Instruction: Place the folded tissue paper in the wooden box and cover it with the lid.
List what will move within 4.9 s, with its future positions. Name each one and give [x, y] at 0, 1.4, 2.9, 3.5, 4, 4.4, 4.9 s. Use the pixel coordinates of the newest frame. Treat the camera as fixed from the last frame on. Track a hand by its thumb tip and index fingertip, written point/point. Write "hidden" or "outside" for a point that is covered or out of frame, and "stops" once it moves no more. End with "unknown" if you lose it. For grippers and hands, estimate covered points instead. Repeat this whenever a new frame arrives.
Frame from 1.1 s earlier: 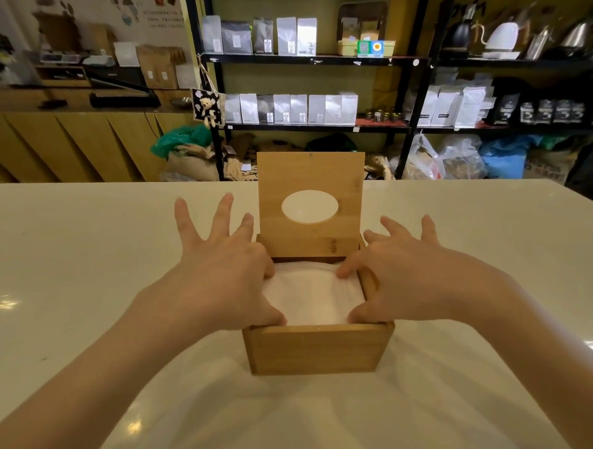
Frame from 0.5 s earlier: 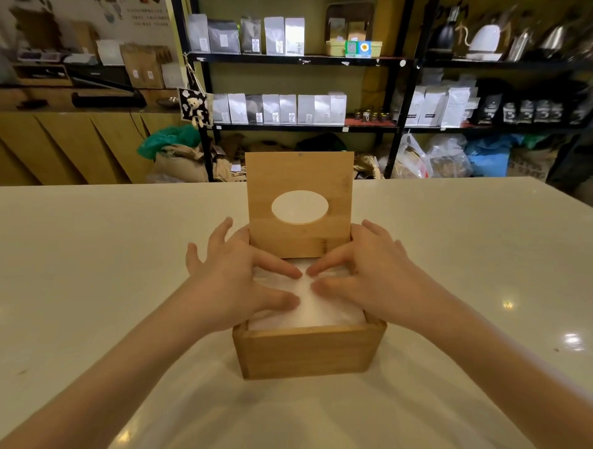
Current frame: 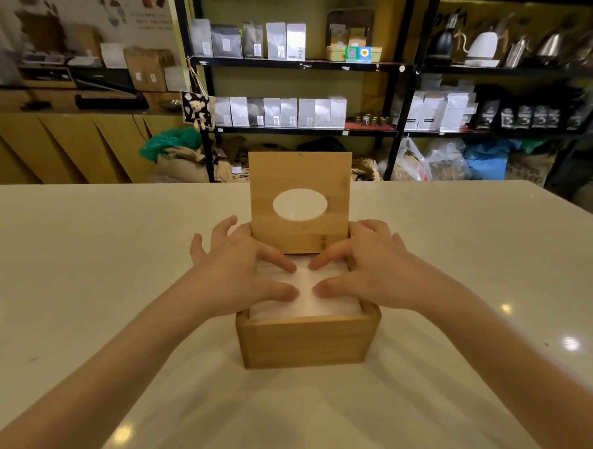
white folded tissue paper: [305, 290] [302, 284] [302, 284] [302, 284] [302, 284] [296, 279] [290, 273]
wooden lid with oval hole: [300, 204] [300, 204] [306, 273] [303, 277] stops
left hand: [303, 287]/[300, 267] [292, 216]/[262, 95] [275, 348]/[271, 270] [279, 335]/[283, 303] [301, 295]/[277, 204] [298, 296]/[281, 215] [298, 297]/[282, 221]
right hand: [308, 287]/[303, 264] [335, 216]/[359, 118] [332, 357]/[333, 277] [339, 312]/[336, 299] [291, 260]/[281, 256] [281, 274]/[283, 279] [278, 274]/[281, 283]

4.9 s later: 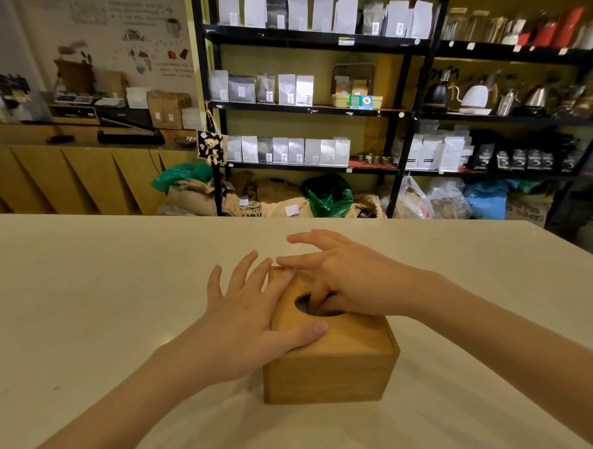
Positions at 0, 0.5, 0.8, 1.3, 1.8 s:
white folded tissue paper: [313, 306] [328, 305] [327, 297] [322, 287] [330, 288]
left hand: [325, 329]/[303, 256] [335, 341]/[312, 263] [336, 324]/[332, 267] [318, 244]/[330, 248] [324, 245]/[330, 240]
right hand: [299, 307]/[301, 316] [317, 274]/[303, 286] [318, 264]/[303, 274] [327, 326]/[346, 312] [343, 284]/[340, 284]

